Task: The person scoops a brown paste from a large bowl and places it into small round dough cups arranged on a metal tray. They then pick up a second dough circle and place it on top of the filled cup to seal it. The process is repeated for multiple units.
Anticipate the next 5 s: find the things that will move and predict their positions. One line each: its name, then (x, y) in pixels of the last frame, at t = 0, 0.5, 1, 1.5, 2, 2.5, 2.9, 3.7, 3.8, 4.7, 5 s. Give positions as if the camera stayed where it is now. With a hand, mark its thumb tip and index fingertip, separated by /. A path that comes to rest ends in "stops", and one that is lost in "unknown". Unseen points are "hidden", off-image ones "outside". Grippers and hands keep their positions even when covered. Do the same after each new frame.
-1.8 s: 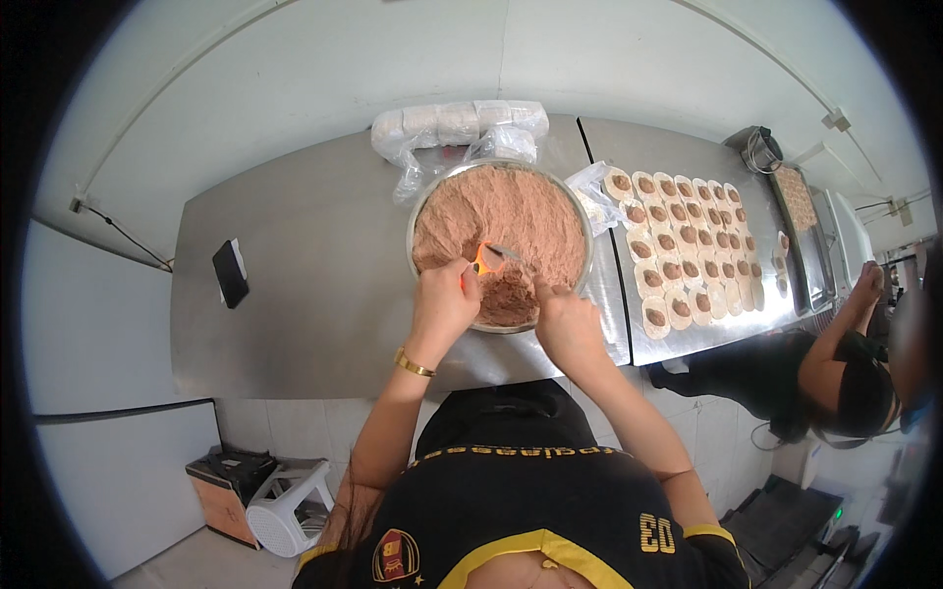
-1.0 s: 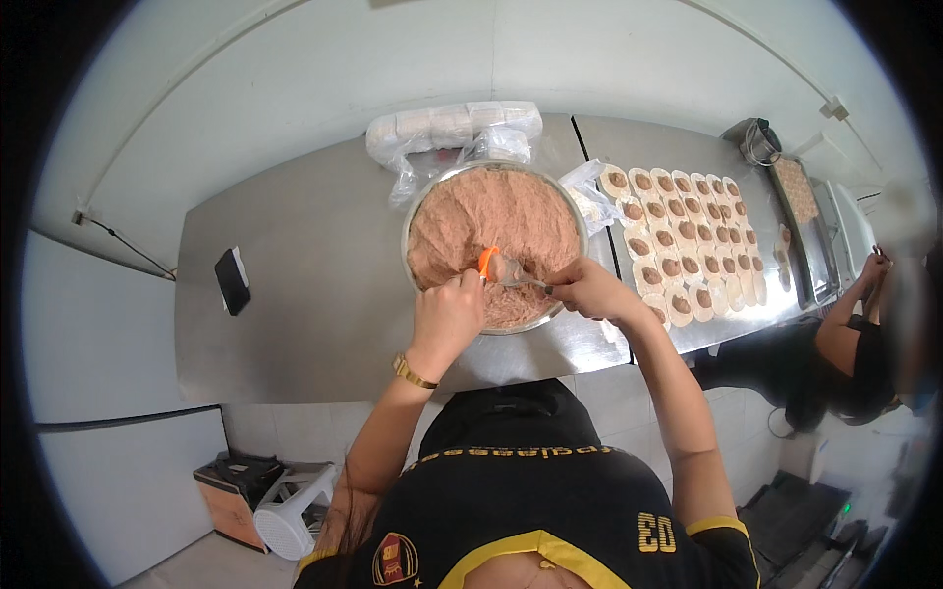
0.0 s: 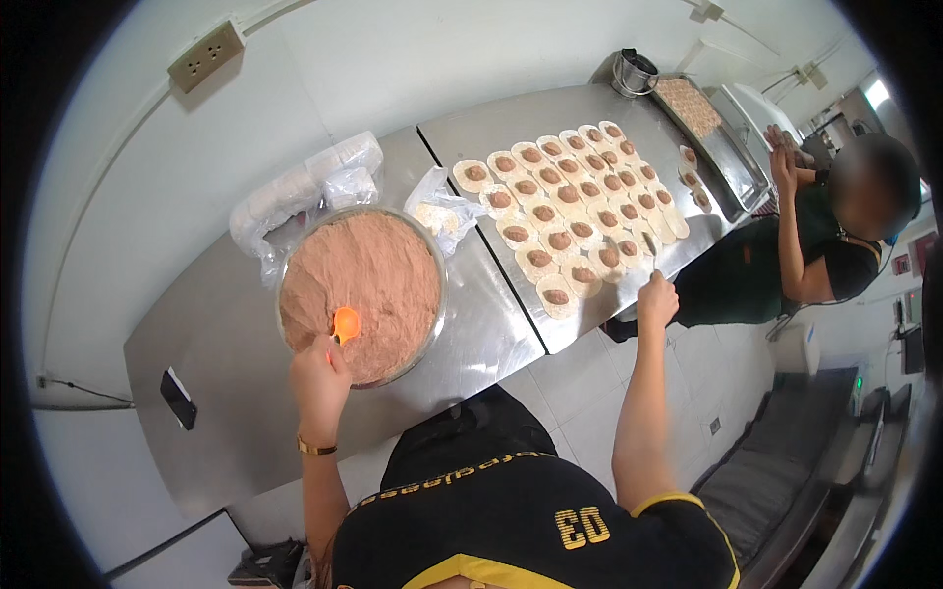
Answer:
metal spoon: (651, 250) (441, 210) (439, 253) (428, 316) (387, 320) (382, 299) (372, 311) (368, 325) (369, 322) (370, 322) (385, 313)
left hand: (333, 342)/(331, 350) (327, 352)/(327, 358) (329, 352)/(329, 359) (332, 350)/(336, 357) (330, 344)/(342, 355) (333, 338)/(341, 349) (333, 338)/(345, 347) (329, 342)/(341, 352) (329, 343)/(341, 353) (327, 350)/(337, 369) (335, 353)/(338, 364)
right hand: (656, 275)/(655, 277) (484, 220)/(482, 217) (470, 265)/(476, 265) (457, 325)/(451, 320) (436, 342)/(407, 318) (421, 333)/(402, 306) (421, 342)/(397, 316) (415, 350)/(386, 321) (416, 350)/(387, 318) (420, 352)/(395, 326) (417, 329)/(406, 321)

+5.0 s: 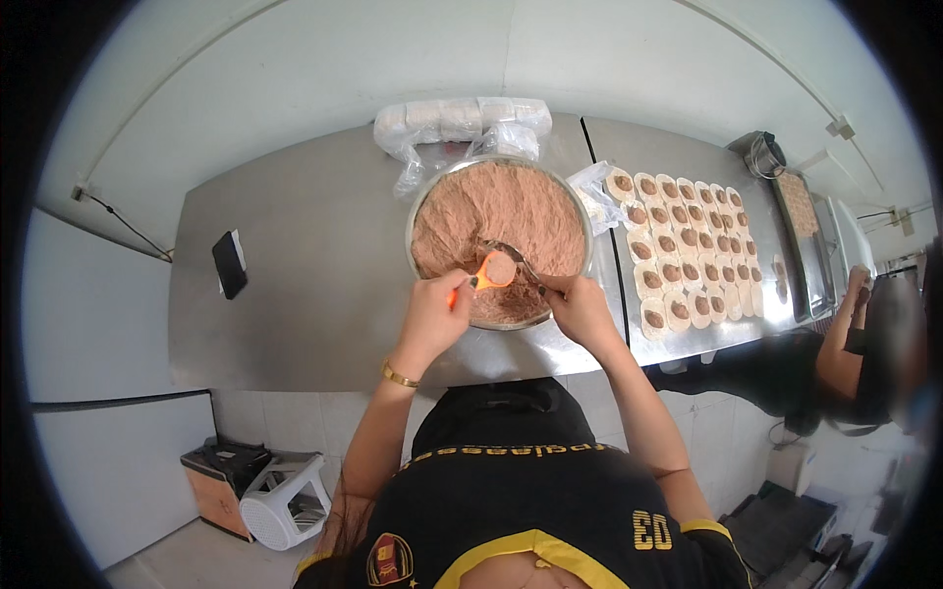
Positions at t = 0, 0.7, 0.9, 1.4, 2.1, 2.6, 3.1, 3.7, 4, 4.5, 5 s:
orange measuring scoop: (489, 274) (479, 253) (476, 255) (487, 251) (474, 259) (475, 260) (475, 265) (467, 262) (468, 260) (462, 261) (474, 257)
metal spoon: (525, 267) (509, 259) (513, 253) (530, 273) (793, 313) (775, 288) (543, 158) (524, 210) (526, 252) (515, 259) (501, 250)
left hand: (470, 281)/(465, 293) (465, 265)/(460, 271) (462, 267)/(457, 274) (475, 272)/(467, 279) (452, 271)/(446, 277) (454, 274)/(448, 279) (457, 275)/(452, 282) (451, 269)/(447, 282) (452, 266)/(449, 280) (447, 262)/(455, 278) (453, 261)/(457, 274)
right hand: (551, 293)/(540, 282) (542, 305)/(533, 278) (545, 301)/(542, 271) (554, 286)/(544, 283) (772, 334)/(774, 328) (758, 301)/(755, 293) (573, 181)/(572, 180) (557, 229)/(556, 227) (561, 264)/(551, 255) (554, 296)/(539, 261) (540, 297)/(527, 260)

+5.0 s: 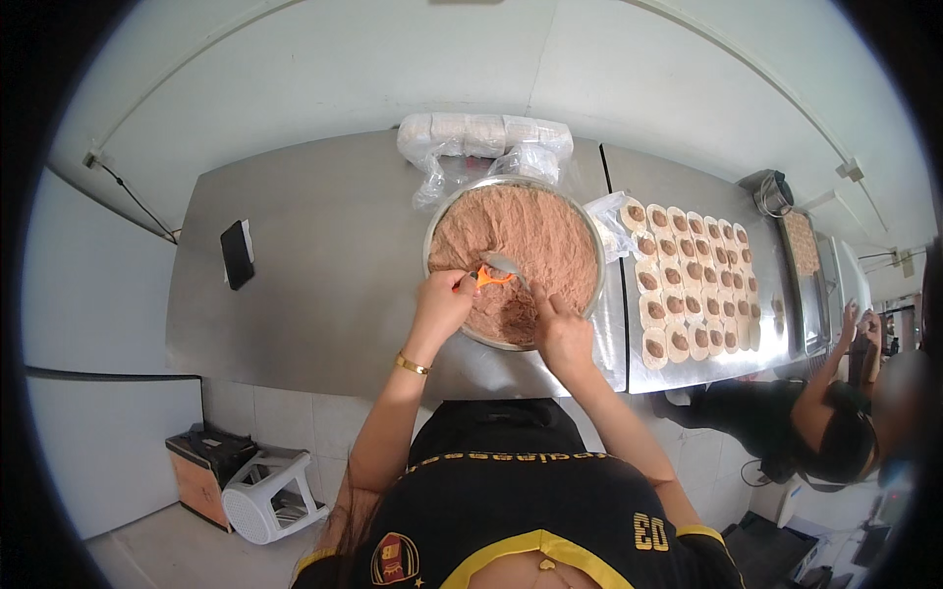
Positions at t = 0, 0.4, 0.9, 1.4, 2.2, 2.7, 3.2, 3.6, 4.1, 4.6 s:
metal spoon: (514, 271) (509, 270) (507, 280) (507, 282) (527, 276) (523, 268) (535, 265) (551, 290) (798, 340) (774, 332)
left hand: (466, 277)/(469, 291) (464, 275)/(465, 288) (466, 279)/(468, 294) (464, 281)/(468, 296) (485, 285)/(477, 294) (477, 276)/(473, 284) (481, 283)/(474, 290) (484, 291)/(475, 296) (457, 293)/(452, 299) (459, 294)/(450, 303)
right hand: (548, 319)/(538, 283) (539, 320)/(532, 289) (535, 327)/(532, 289) (537, 333)/(533, 294) (551, 318)/(542, 301) (549, 319)/(546, 296) (566, 299)/(568, 292) (577, 309)/(563, 308) (780, 361)/(785, 353) (764, 349)/(764, 345)

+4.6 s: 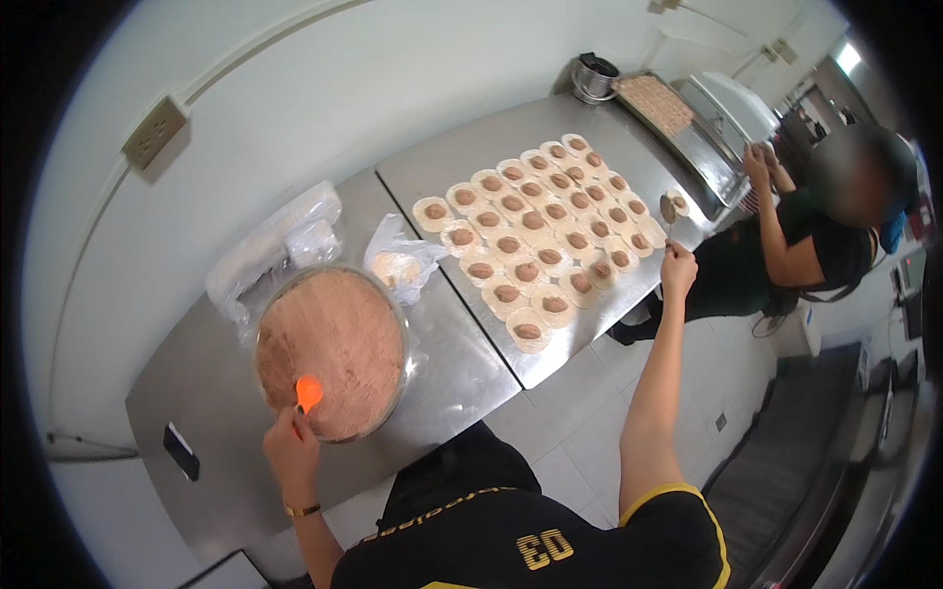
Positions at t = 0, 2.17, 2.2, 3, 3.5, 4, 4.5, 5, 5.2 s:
metal spoon: (669, 221) (340, 385) (339, 384) (337, 379) (339, 377) (327, 383) (341, 377) (364, 404) (427, 368)
left hand: (300, 414)/(298, 425) (311, 398)/(323, 405) (310, 398)/(323, 405) (304, 402)/(318, 411) (311, 405)/(315, 412) (301, 399)/(305, 407) (312, 406)/(310, 414) (316, 407)/(313, 413) (307, 409)/(307, 414)
right hand: (667, 245)/(667, 240) (397, 406)/(364, 380) (396, 405)/(363, 380) (393, 406)/(365, 375) (382, 399)/(370, 383) (381, 405)/(361, 382) (383, 387)/(384, 381) (392, 405)/(386, 412) (468, 371)/(453, 373)

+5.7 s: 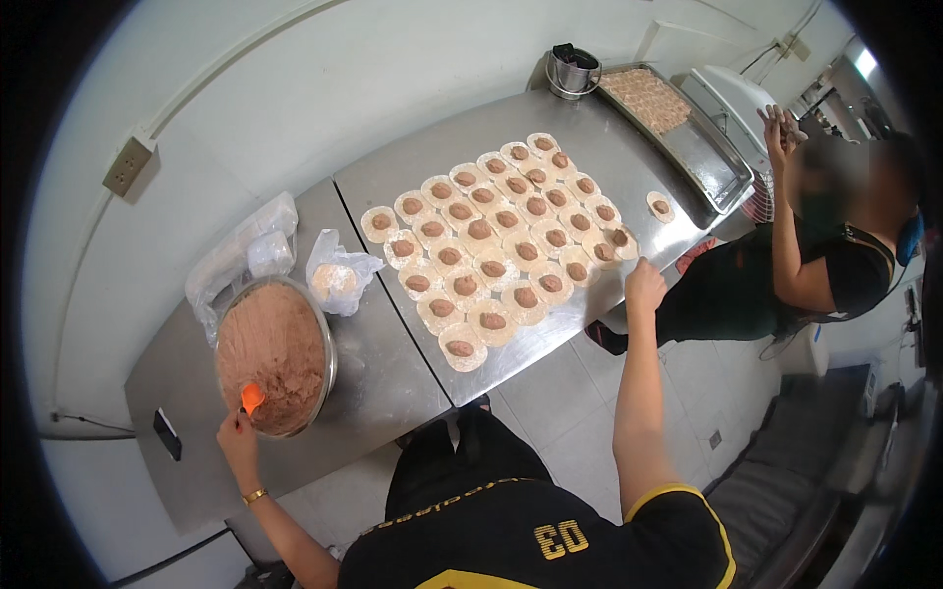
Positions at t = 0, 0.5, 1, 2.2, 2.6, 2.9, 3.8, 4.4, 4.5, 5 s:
metal spoon: (637, 247) (499, 233) (306, 380) (325, 383) stops
stack of round dough wrappers: hidden hidden hidden hidden hidden hidden (360, 291) (360, 258) (355, 270) (417, 378)
left hand: (239, 412)/(241, 422) (244, 412)/(244, 415) (265, 395)/(265, 405) (309, 478)/(315, 490) (342, 475)/(346, 485) (339, 488)/(343, 497) (357, 476)/(358, 485) (344, 465)/(350, 462) (334, 454)/(341, 441) (405, 387)/(410, 372)
right hand: (648, 265)/(649, 263) (538, 265)/(528, 256) (333, 381)/(339, 375) (352, 293)/(342, 272) (355, 304)/(340, 270) (356, 301)/(343, 271) (351, 296)/(350, 288) (367, 250)/(366, 241) (371, 257)/(363, 248) (433, 350)/(423, 352)

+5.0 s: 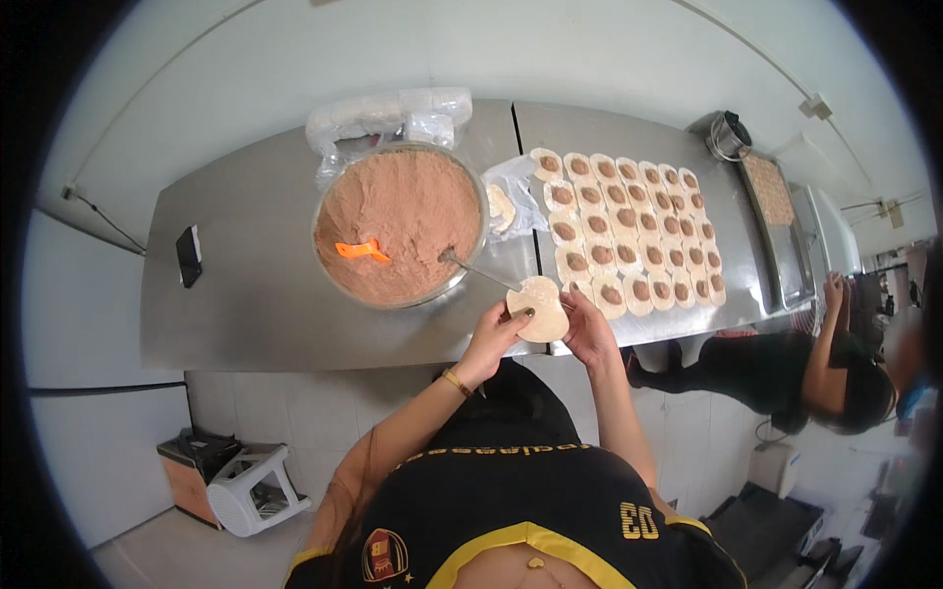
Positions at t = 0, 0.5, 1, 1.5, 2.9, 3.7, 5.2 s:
stack of round dough wrappers: (538, 309) (521, 321) (507, 321) (519, 331) (568, 182) (562, 186) (546, 237)
single round dough wrapper: hidden hidden hidden hidden hidden (564, 180) (527, 119)
left hand: (527, 311)/(530, 301) (509, 315)/(512, 312) (501, 314)/(508, 308) (505, 323)/(514, 320) (550, 196)/(560, 182) (552, 194)/(554, 187) (524, 241)/(528, 230)
right hand: (569, 291)/(552, 290) (539, 308)/(531, 306) (528, 300)/(537, 296) (536, 294)/(521, 314) (577, 199)/(576, 188) (571, 199)/(567, 190) (531, 129)/(529, 123)

